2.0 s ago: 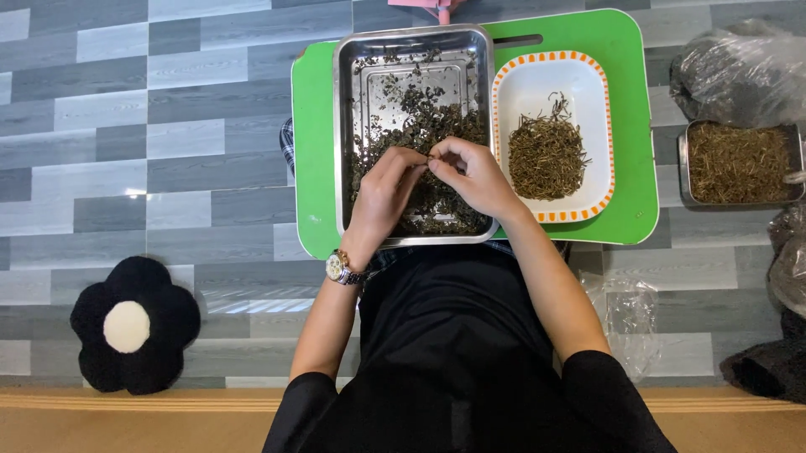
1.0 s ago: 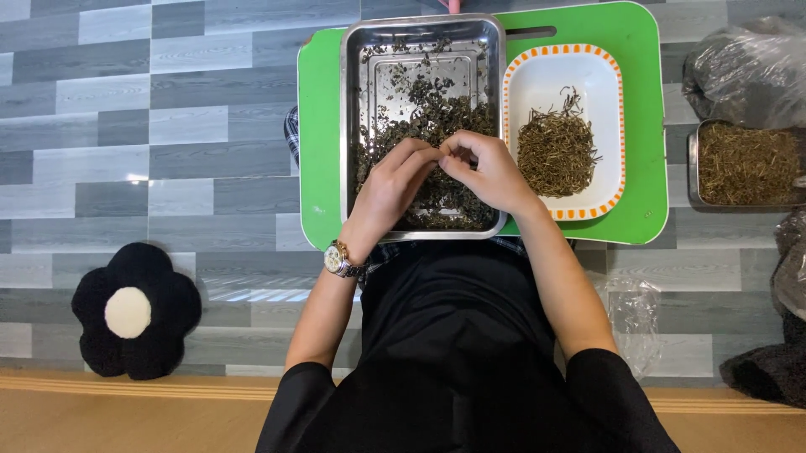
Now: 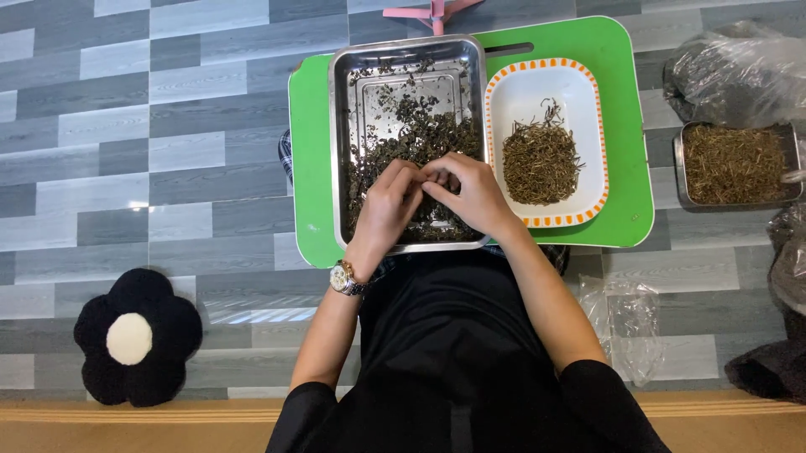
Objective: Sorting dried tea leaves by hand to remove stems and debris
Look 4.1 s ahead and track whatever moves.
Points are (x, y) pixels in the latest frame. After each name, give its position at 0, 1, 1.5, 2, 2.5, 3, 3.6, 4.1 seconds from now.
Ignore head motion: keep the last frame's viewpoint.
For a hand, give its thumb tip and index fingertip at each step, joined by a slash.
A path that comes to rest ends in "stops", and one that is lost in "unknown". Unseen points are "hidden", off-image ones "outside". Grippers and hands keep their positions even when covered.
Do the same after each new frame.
left hand: (419, 184)/(423, 181) (419, 186)/(415, 175) (419, 183)/(412, 176) (418, 182)/(412, 173) (387, 187)/(383, 183) (366, 189)/(363, 183) (361, 194)/(358, 189) (383, 236)/(373, 221)
right hand: (429, 185)/(426, 175) (428, 179)/(424, 178) (453, 175)/(452, 168) (526, 147)/(521, 147) (424, 182)/(428, 182) (428, 177)/(434, 180) (528, 168)/(527, 157) (563, 182)/(570, 175)

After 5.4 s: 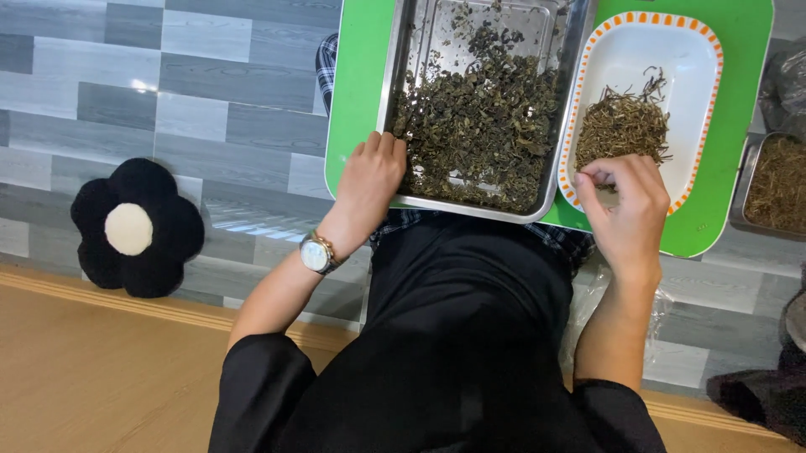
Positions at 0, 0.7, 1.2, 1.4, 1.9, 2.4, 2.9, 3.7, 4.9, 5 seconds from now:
left hand: (385, 159)/(392, 152) (390, 164)/(398, 161) (406, 143)/(411, 135) (414, 140)/(416, 141) (405, 156)/(406, 161) (397, 161)/(401, 163) (401, 166)/(412, 161) (459, 224)/(453, 220) (381, 175)/(376, 159) (380, 175)/(377, 159)
right hand: (581, 179)/(588, 176) (577, 174)/(582, 176) (568, 180)/(577, 182) (561, 181)/(568, 181) (553, 181)/(560, 182) (556, 181)/(562, 181) (556, 186)/(563, 187) (454, 216)/(454, 214) (392, 162)/(402, 165) (389, 163)/(403, 166)

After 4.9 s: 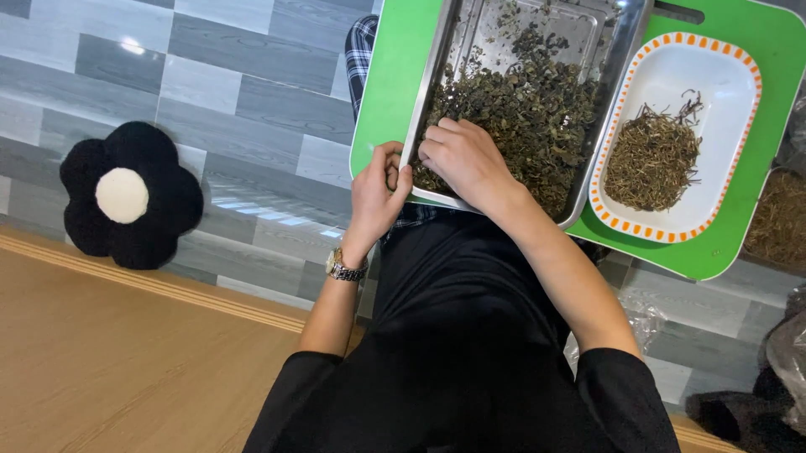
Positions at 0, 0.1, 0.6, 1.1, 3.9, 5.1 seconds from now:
steel tray of tea leaves: (524, 93) (525, 92) (525, 96) (525, 91) (515, 116) (515, 116)
left hand: (408, 167)/(404, 149) (407, 167)/(405, 150) (409, 169)/(405, 151) (413, 165)/(411, 145) (502, 182)/(497, 116) (498, 188)/(502, 167)
right hand: (421, 155)/(431, 159) (418, 156)/(432, 161) (439, 159)/(449, 157) (483, 168)/(491, 173) unknown

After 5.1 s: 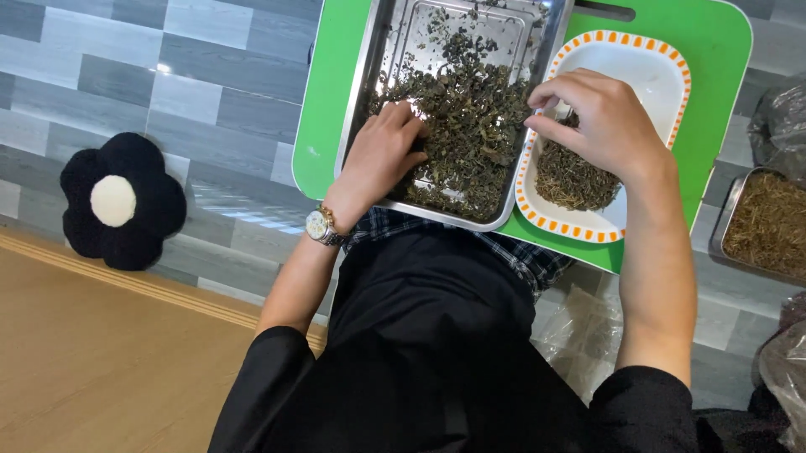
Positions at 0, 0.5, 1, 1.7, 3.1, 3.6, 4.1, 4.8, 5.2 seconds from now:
left hand: (421, 155)/(420, 133) (424, 149)/(420, 138) (418, 145)/(414, 140) (441, 130)/(437, 125) (422, 160)/(429, 168) (407, 123)/(407, 132) (427, 142)/(428, 129) (425, 137)/(422, 135) (425, 147)/(419, 140)
right hand: (532, 123)/(535, 103) (539, 122)/(541, 100) (534, 120)/(539, 104) (536, 125)/(540, 105) (572, 116)/(569, 109) (600, 113)/(597, 105) (589, 114)/(593, 104) (567, 124)/(571, 119) (562, 133)/(569, 134)

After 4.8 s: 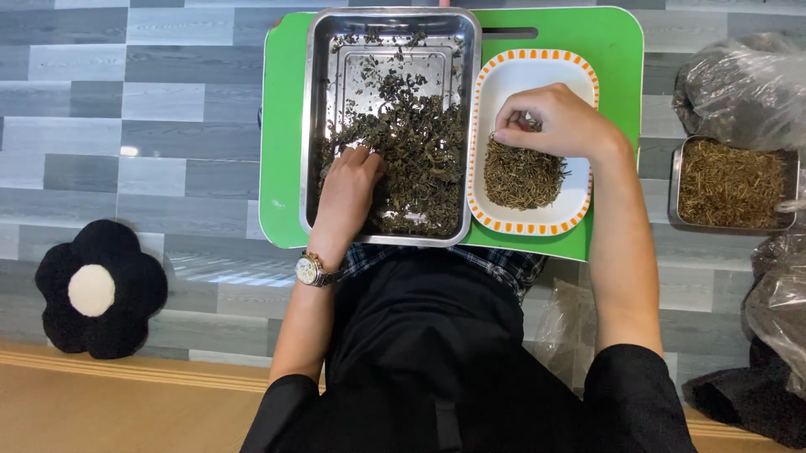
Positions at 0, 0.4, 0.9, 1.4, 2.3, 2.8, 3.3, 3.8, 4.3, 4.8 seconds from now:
left hand: (379, 172)/(377, 171) (382, 181)/(375, 176) (381, 164)/(377, 163) (437, 204)/(443, 159) (410, 179)/(406, 146) (384, 156)/(386, 140) (405, 200)/(418, 168) (396, 145)/(403, 140) (393, 167)/(389, 160) (391, 169)/(392, 165)

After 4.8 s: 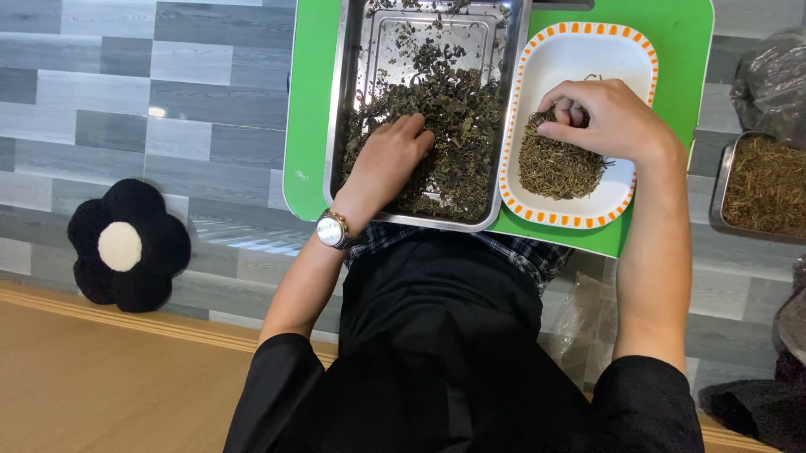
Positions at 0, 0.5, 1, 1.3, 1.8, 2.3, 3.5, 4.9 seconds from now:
green lap table: (496, 104) (496, 104) (496, 104) (496, 104) (496, 104) (496, 104) (496, 104) (472, 122)
left hand: (417, 148)/(419, 143) (420, 148)/(422, 141) (428, 167)/(440, 152) (437, 168)/(441, 159) (437, 165)/(432, 168) (444, 187)/(443, 186) (433, 201)/(431, 198) (313, 144)/(287, 127)
right hand: (547, 133)/(544, 114) (547, 134)/(545, 115) (546, 137)/(545, 116) (544, 138)/(543, 117) (545, 132)/(548, 114) (455, 185)/(461, 177) (453, 197)/(452, 200) (660, 186)/(661, 200)

